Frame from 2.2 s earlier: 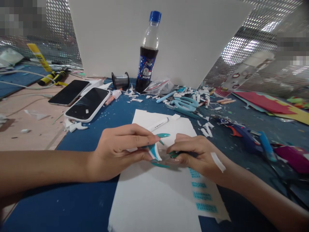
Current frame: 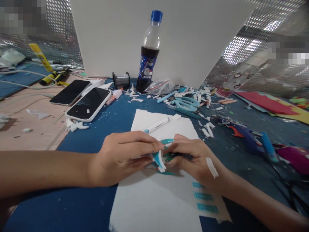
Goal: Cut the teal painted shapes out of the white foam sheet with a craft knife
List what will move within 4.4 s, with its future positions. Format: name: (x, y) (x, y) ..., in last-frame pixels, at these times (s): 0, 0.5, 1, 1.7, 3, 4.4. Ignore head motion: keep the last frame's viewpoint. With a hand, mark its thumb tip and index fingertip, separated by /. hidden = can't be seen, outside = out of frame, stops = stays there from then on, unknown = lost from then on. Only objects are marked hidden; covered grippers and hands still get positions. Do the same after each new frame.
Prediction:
left hand: (158, 156)/(161, 153) (152, 153)/(162, 150) (154, 154)/(160, 148) (157, 154)/(161, 149) (159, 159)/(160, 150) (164, 168)/(163, 156)
right hand: (164, 156)/(165, 161) (172, 161)/(164, 160) (173, 157)/(166, 157) (166, 154)/(163, 158) stops

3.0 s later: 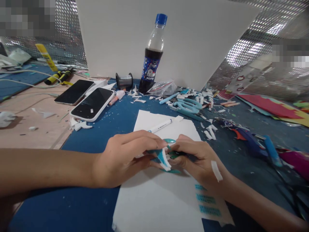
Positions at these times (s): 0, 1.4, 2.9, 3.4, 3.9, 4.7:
teal painted foam shape: (163, 159) (166, 164) (154, 135) (160, 149) (160, 149) (181, 130)
green-handled craft knife: (174, 155) (176, 156) (198, 138) (170, 142) (171, 145) (196, 133)
left hand: (163, 160)/(164, 151) (168, 169)/(167, 158) (155, 141)/(158, 122) (160, 154)/(165, 130) (161, 155)/(166, 133) (146, 117)/(149, 111)
right hand: (169, 154)/(169, 159) (169, 155)/(169, 164) (180, 138)/(176, 139) (165, 143)/(168, 154) (166, 146)/(169, 155) (189, 129)/(192, 144)

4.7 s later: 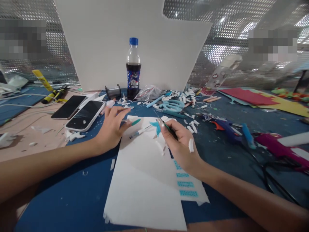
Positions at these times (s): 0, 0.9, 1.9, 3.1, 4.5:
teal painted foam shape: (156, 127) (138, 125) (138, 127) (136, 128) (135, 127)
green-handled craft knife: (167, 128) (144, 127) stops
left hand: (130, 120)/(133, 115) (132, 132)/(135, 131) (132, 134)/(136, 130) (129, 126)/(130, 130) (130, 127)/(131, 130)
right hand: (161, 125)/(166, 137) (141, 127)/(145, 133) stops

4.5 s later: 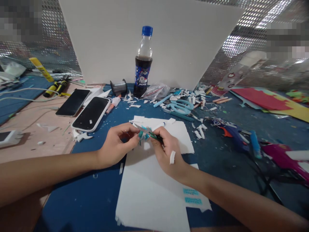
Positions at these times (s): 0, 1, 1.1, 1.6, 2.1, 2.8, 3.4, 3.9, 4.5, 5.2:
teal painted foam shape: (144, 135) (145, 135) (145, 134) (144, 135) (145, 134) (146, 135) (145, 134) (145, 135) (150, 132) (156, 119)
green-handled craft knife: (154, 135) (154, 134) (154, 133) (152, 136) (151, 138) (154, 134) (152, 139) (152, 138) (157, 132) (168, 120)
left hand: (139, 135)/(140, 138) (138, 133)/(140, 132) (138, 133)/(140, 132) (137, 133)/(140, 134) (138, 135)/(139, 134) (139, 134)/(140, 132) (138, 135)/(141, 134) (137, 136)/(139, 133) (133, 124)/(128, 134) (144, 142)/(143, 133)
right hand: (152, 136)/(155, 142) (151, 134)/(153, 141) (152, 134)/(154, 141) (152, 137)/(154, 143) (154, 139)/(153, 144) (152, 135)/(154, 141) (156, 138)/(154, 145) (155, 138)/(154, 144) (155, 133)/(156, 140) (160, 116)/(165, 129)

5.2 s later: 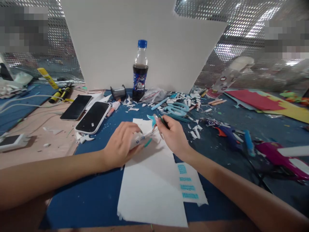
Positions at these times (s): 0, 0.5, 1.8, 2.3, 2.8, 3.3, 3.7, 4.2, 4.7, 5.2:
teal painted foam shape: (153, 121) (144, 134) (139, 133) (139, 133) (139, 131) (136, 130) (136, 131) (138, 134) (139, 136) (139, 136)
green-handled craft knife: (163, 121) (152, 130) (149, 130) (149, 130) (153, 123) (153, 130) (150, 135) stops
left hand: (142, 141)/(141, 133) (144, 144)/(148, 123) (137, 135)/(147, 121) (138, 137)/(148, 120) (139, 136)/(144, 120) (141, 137)/(137, 121) (141, 139)/(137, 124) (140, 143)/(139, 126) (142, 144)/(142, 126) (143, 144)/(143, 127)
right hand: (156, 118)/(161, 129) (146, 129)/(150, 140) (144, 132)/(148, 145) (144, 134)/(145, 140) (151, 126)/(150, 136) (152, 130)/(152, 138) (150, 137)/(150, 137) stops

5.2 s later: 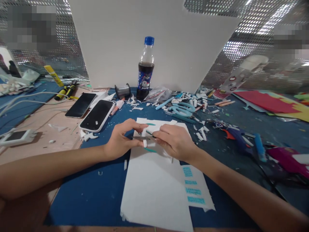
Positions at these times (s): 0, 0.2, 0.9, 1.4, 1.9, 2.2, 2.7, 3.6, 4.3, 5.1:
green-handled craft knife: (154, 135) (155, 136) (153, 138) (153, 139) (153, 136) (153, 137) (157, 134) (161, 126) (167, 120) (159, 131)
left hand: (148, 145)/(148, 127) (146, 143)/(147, 125) (149, 145)/(151, 130) (149, 147)/(151, 130) (148, 148)/(150, 130) (149, 148)/(151, 131) (147, 140)/(149, 125) (150, 136)/(150, 123) (148, 134)/(144, 130) (137, 122)/(130, 121)
right hand: (155, 138)/(155, 139) (159, 136)/(158, 140) (154, 141)/(155, 143) (155, 141)/(156, 143) (155, 139)/(156, 141) (154, 140)/(157, 141) (156, 133)/(158, 137) (152, 128)/(156, 135) (161, 117)/(160, 129) (155, 136)/(161, 132)

